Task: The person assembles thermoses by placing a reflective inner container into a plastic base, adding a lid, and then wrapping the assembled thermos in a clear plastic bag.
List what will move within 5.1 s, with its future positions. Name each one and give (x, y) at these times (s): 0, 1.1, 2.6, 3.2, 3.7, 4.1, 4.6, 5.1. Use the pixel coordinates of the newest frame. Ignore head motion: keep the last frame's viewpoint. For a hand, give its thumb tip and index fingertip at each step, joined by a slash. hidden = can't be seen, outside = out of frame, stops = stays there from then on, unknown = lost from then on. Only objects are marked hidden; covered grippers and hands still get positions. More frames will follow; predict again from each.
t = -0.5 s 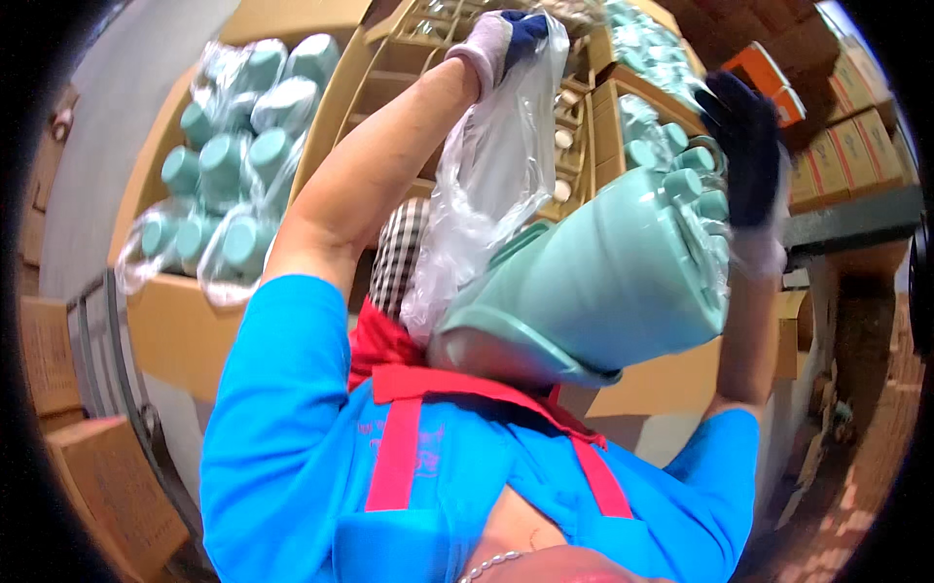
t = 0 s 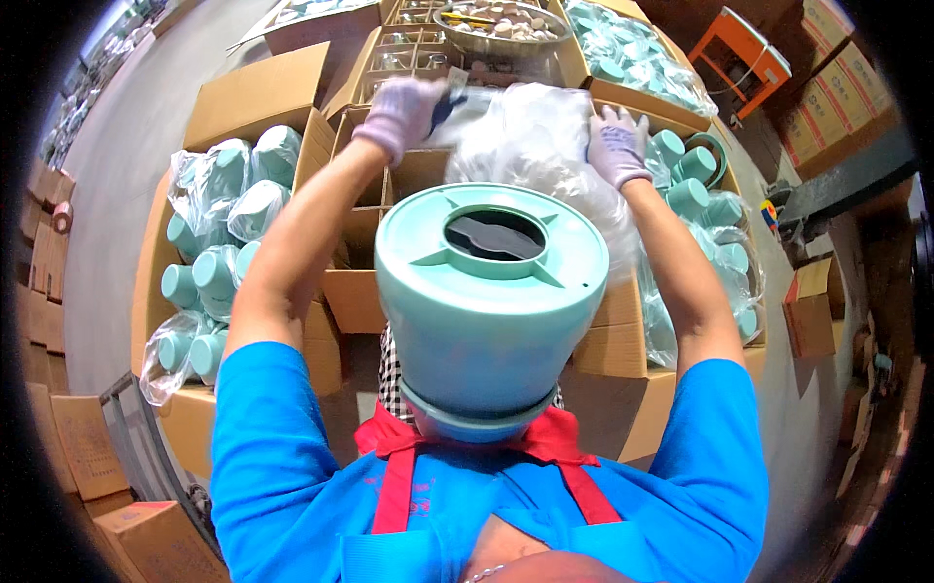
mint green thermos: (486, 313) (472, 316) (229, 225) stops
clear plastic bag: (533, 146) (471, 308) (230, 241) (230, 241) hidden hidden hidden hidden
mint green thermos shell: (187, 233) (187, 233) (187, 233) (184, 225) (280, 180) (471, 308) (478, 338) (481, 320)
clear plastic bag: hidden hidden (195, 229) (198, 227) (311, 204) (473, 305) (407, 374) (394, 380)
mint green thermos base cap: hidden hidden hidden hidden (215, 187) (464, 260) (514, 274) (516, 208)
left hand: (450, 92)/(442, 87) (434, 453)/(438, 446) (183, 242)/(190, 235) (197, 235)/(183, 241) (244, 321)/(217, 288) (427, 210)/(436, 184) (391, 450)/(419, 430) (444, 195)/(461, 161)
right hand: (599, 127)/(603, 117) (544, 327)/(520, 306) (266, 248)/(265, 231) (267, 240)/(270, 227) (403, 132)/(367, 138) (547, 183)/(524, 154) (552, 227)/(521, 219) (553, 180)/(526, 162)

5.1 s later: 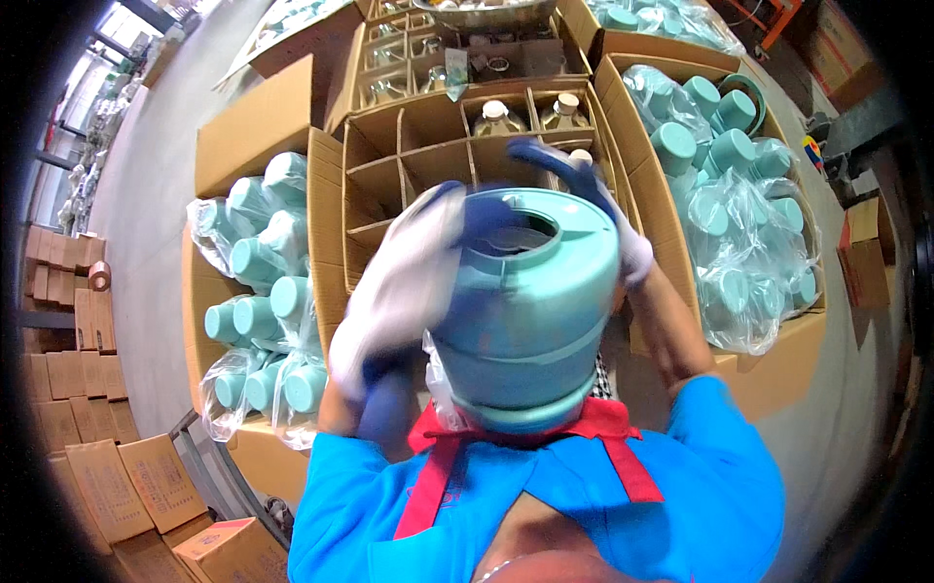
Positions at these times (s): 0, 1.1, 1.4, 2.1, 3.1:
mint green thermos shell: (521, 328) (538, 331) (538, 331) (509, 349) (502, 295)
mint green thermos base cap: (522, 240) (570, 173) (580, 173) (580, 173) (568, 121)
reflective glass inner container: (498, 122) (506, 128) (554, 66) (526, 305) (499, 266)
left hand: (435, 236)/(451, 182) (510, 124)/(506, 99) (513, 81)/(561, 44) (495, 305)/(538, 250) (503, 174)/(532, 80)
right hand: (569, 185)/(532, 164) (611, 155)/(610, 147) (594, 107)/(565, 91) (585, 213)/(555, 166) (551, 121)/(525, 121)

